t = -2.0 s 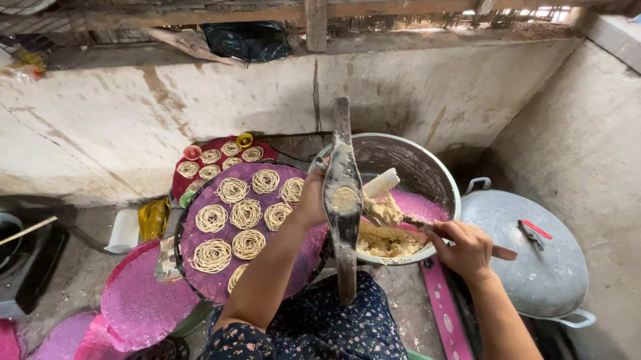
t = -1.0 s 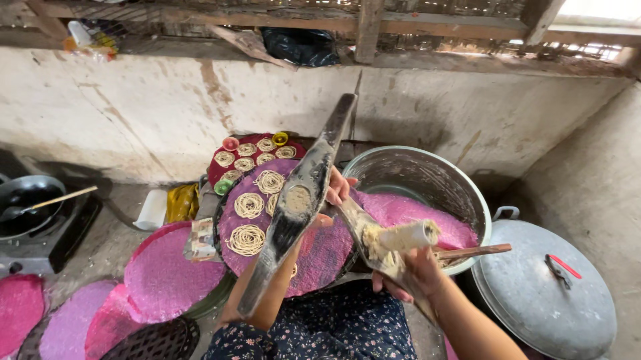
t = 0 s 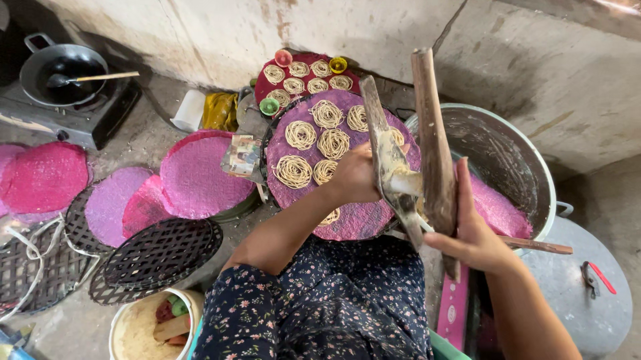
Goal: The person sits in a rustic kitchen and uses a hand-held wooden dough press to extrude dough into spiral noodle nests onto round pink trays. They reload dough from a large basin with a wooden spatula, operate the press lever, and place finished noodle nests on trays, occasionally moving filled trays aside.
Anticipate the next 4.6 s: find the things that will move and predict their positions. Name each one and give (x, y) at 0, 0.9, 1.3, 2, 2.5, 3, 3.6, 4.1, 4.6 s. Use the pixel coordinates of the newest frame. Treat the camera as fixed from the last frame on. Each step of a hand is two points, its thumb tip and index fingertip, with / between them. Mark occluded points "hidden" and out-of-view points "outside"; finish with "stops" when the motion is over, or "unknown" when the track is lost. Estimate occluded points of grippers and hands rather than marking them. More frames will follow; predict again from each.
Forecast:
wooden dough press half with metal barrel: (389, 170) (376, 188) (371, 183) (391, 195) (396, 209) (423, 180) (426, 170) (437, 178) (424, 183)
wooden dough press half with white plunger: (437, 175) (409, 180) (409, 183) (426, 197) (427, 215) (461, 187) (444, 163) (462, 177) (444, 180)
left hand: (400, 189)/(408, 149) (319, 82)/(342, 95) (300, 70)/(326, 89) (318, 90)/(343, 111) (391, 197)/(400, 192) (378, 101)/(398, 109) (370, 63)/(405, 53) (372, 65)/(411, 52) (355, 72)/(394, 57)
right hand: (425, 240)/(443, 176) (433, 225)/(405, 213) (442, 238)/(423, 216) (457, 258)/(436, 227) (460, 268)/(442, 238) (476, 243)/(457, 217) (466, 202)/(452, 203) (485, 225)/(472, 208) (466, 229)/(460, 212)

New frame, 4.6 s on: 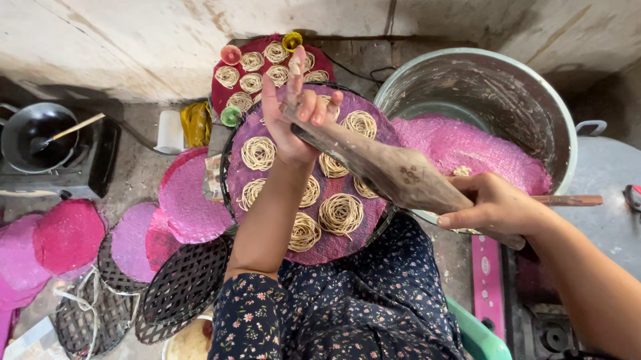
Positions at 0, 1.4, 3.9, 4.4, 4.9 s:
wooden dough press half with metal barrel: (381, 184) (444, 182) hidden hidden (443, 192)
wooden dough press half with white plunger: (403, 174) (460, 170) hidden hidden (444, 161)
round pink mesh mat: (196, 198) (196, 198) (179, 199) (177, 207) (69, 226)
left hand: (262, 77)/(302, 44) (229, 183)/(237, 149) (176, 216)/(174, 223) (168, 226)/(155, 233) (67, 207)/(40, 197)
right hand: (442, 225)/(439, 199) (461, 187)/(451, 196) unknown

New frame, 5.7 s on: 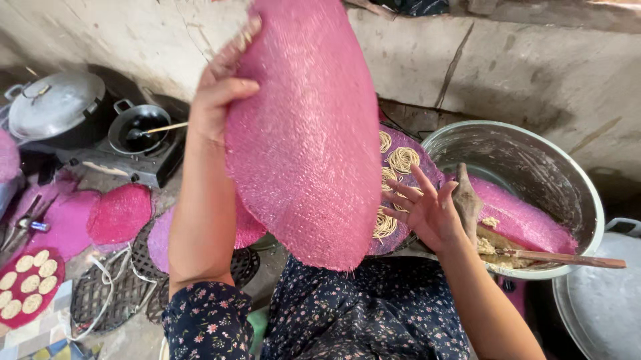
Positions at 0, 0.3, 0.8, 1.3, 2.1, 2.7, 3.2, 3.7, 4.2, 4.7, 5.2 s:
wooden dough press half with metal barrel: (456, 215) (456, 215) (456, 215) (459, 213) (405, 202) (392, 201) (387, 208) (388, 205) (410, 218) (446, 201) (452, 200)
wooden dough press half with white plunger: (466, 202) (466, 202) (466, 202) (466, 202) (426, 195) (407, 192) (404, 199) (402, 201) (427, 214) (467, 194) (477, 197)
round pink mesh mat: (306, 135) (363, 157) (364, 185) (361, 181) stops
left hand: (255, 90)/(256, 34) (298, 133)/(298, 100) (307, 153)/(299, 125) (310, 160)/(298, 137) (343, 99)/(397, 92) (325, 115)/(356, 98) (317, 112)/(348, 91) (311, 119)/(339, 99) (408, 192)/(417, 195) (399, 201)/(395, 184) (440, 209)/(433, 203)
right hand: (457, 186)/(413, 166) (421, 192)/(443, 163) (416, 208)/(427, 186) (452, 220)/(478, 219) (467, 258)/(438, 237) (456, 220)/(451, 247) (464, 235)/(458, 236) (451, 241)/(451, 241) (465, 255)/(461, 261) (494, 243)/(480, 241) (457, 195)/(469, 174)

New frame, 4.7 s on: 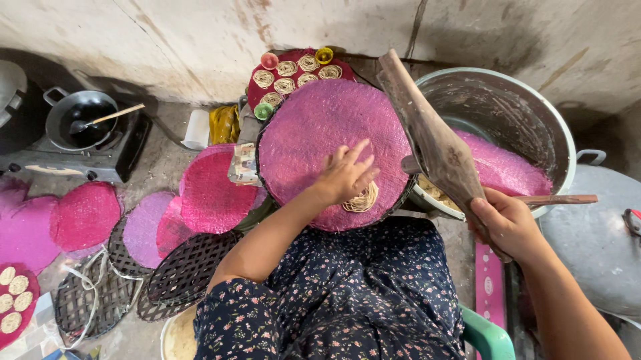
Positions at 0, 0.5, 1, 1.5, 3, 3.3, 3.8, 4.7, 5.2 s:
wooden dough press half with metal barrel: (426, 165) (430, 165) (411, 175) (381, 123) (405, 168) (400, 169) (403, 162) (460, 148) (450, 139)
wooden dough press half with white plunger: (447, 155) (458, 164) (585, 188) (468, 146) (451, 185) (447, 188) (443, 198) (425, 192) (434, 192)
wooden spatula: (541, 200) (541, 200) (541, 200) (541, 200) (503, 202) (486, 204) (509, 207) (614, 121) outside
left hand: (377, 170)/(371, 151) (420, 174)/(413, 168) (408, 195)/(407, 179) (412, 137)/(408, 120) (423, 190)/(422, 163) (420, 189)/(417, 166) (417, 184)/(417, 159) (452, 162)/(447, 145) (444, 151)/(440, 137)
right hand: (476, 201)/(462, 199) (437, 161)/(449, 136) (582, 169)/(620, 128) (475, 176)/(484, 150) (486, 204)/(485, 205) (455, 204)/(469, 208) (493, 210)/(495, 207) (584, 137)/(576, 109) (601, 125)/(609, 113)

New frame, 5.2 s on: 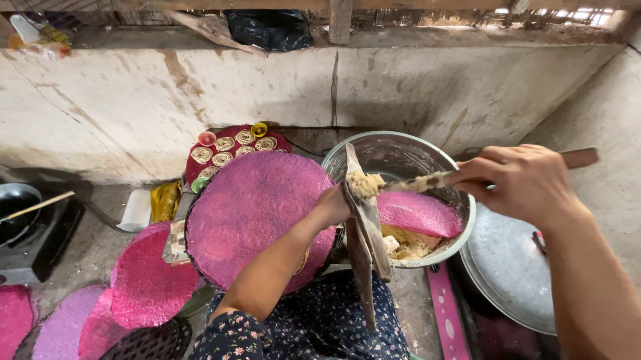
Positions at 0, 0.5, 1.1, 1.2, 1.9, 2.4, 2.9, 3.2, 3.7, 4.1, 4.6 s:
wooden dough press half with metal barrel: (363, 200) (371, 204) (363, 201) (365, 202) (366, 195) (354, 189) (356, 194) (299, 180) (270, 228) (286, 247) (286, 259)
wooden dough press half with white plunger: (358, 250) (359, 256) (353, 253) (354, 254) (359, 249) (365, 249) (359, 247) (344, 252) (364, 257) (351, 239) (310, 257)
wooden spatula: (471, 174) (439, 185) (452, 181) (443, 184) (412, 219) (417, 227) (417, 233) (442, 238) (411, 240) stops
left hand: (362, 211)/(357, 198) (373, 215)/(362, 205) (368, 212)/(358, 204) (372, 215)/(361, 206) (367, 205)/(355, 199) (358, 199)/(353, 189) (359, 201)/(355, 196) (322, 172)/(326, 175) (286, 245)/(285, 203) (289, 263)/(289, 241) (290, 277)/(291, 255)
right hand: (450, 182)/(454, 172) (403, 198)/(403, 193) (425, 194)/(429, 181) (406, 200)/(411, 189) (405, 217)/(409, 219) (411, 228)/(422, 220) (411, 236)/(418, 229) (428, 236)/(438, 226) (391, 256)/(343, 251) (336, 266)/(363, 207) (309, 300)/(314, 229)

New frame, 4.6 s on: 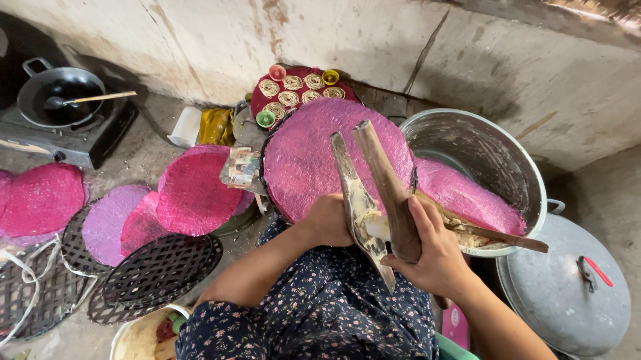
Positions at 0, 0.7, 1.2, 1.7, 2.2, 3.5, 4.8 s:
wooden dough press half with metal barrel: (363, 215) (331, 201) (333, 192) (329, 194) (326, 197) (320, 164) (278, 166)
wooden dough press half with white plunger: (401, 220) (393, 188) (357, 173) (362, 185) (355, 192) (347, 154) (296, 158)
left hand: (364, 232)/(368, 212) (261, 144)/(302, 64) (250, 99)/(272, 104) (229, 105)/(252, 111) (218, 109)/(246, 118) (217, 60)/(265, 51) (151, 82)/(193, 52)
right hand: (386, 259)/(414, 195) (436, 233)/(372, 228) (405, 208)/(378, 210) (418, 229)/(399, 225) (411, 243)/(396, 236) (389, 198)/(374, 201) (344, 194)/(344, 184)

